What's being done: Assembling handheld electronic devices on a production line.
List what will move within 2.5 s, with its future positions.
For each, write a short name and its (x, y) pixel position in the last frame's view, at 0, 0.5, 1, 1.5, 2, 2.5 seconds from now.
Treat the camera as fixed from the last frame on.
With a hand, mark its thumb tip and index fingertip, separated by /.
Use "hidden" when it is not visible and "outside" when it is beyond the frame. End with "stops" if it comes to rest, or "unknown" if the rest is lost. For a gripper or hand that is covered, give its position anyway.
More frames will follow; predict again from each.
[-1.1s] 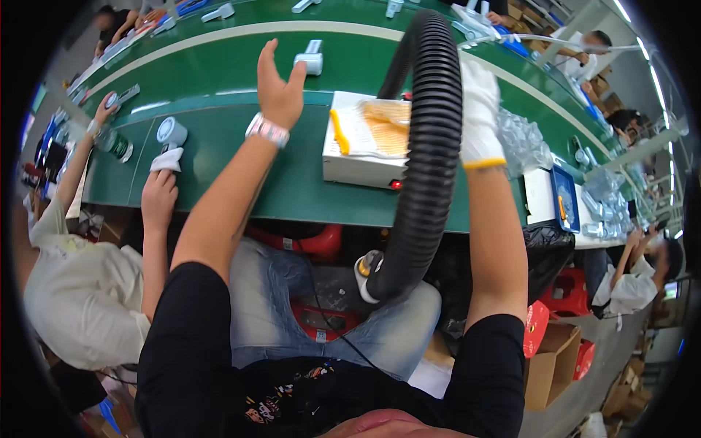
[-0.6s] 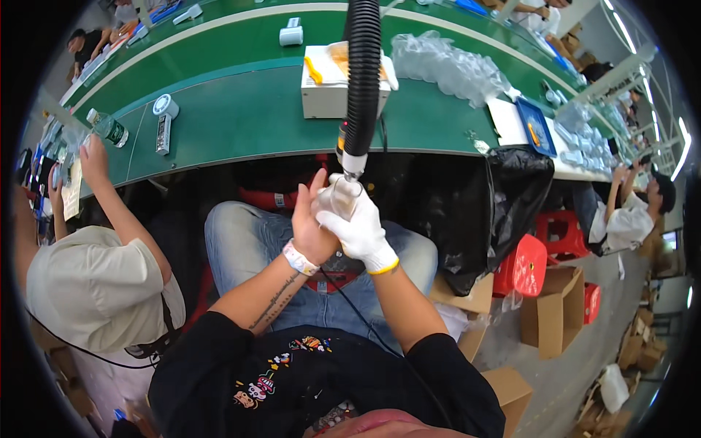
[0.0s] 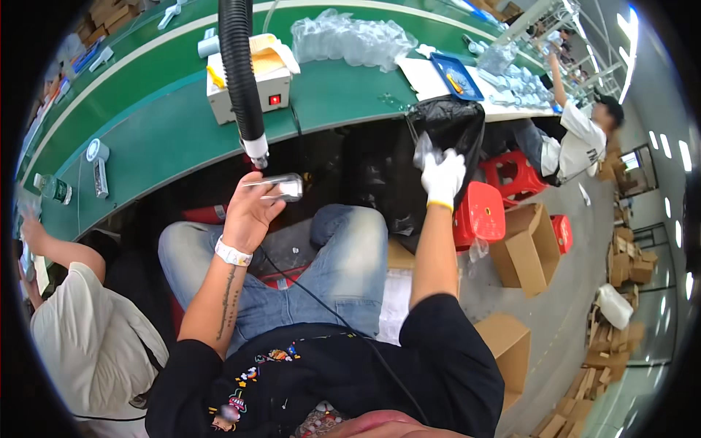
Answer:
light blue handheld fan: (99, 165) (99, 165) (122, 142) (292, 189) (271, 194) (273, 223)
clear plastic cover: (277, 187) (276, 190) (283, 174) (287, 190) (291, 206) (296, 222)
left hand: (264, 182)/(270, 172) (221, 197)/(222, 194) (135, 150)/(132, 153) (299, 195)/(291, 179) (275, 193)/(264, 162) (269, 227)/(264, 201)
right hand: (425, 162)/(434, 160) (259, 209)/(262, 180) (289, 200)/(267, 167) (296, 231)/(293, 207) (292, 220)/(273, 208) (301, 239)/(287, 215)

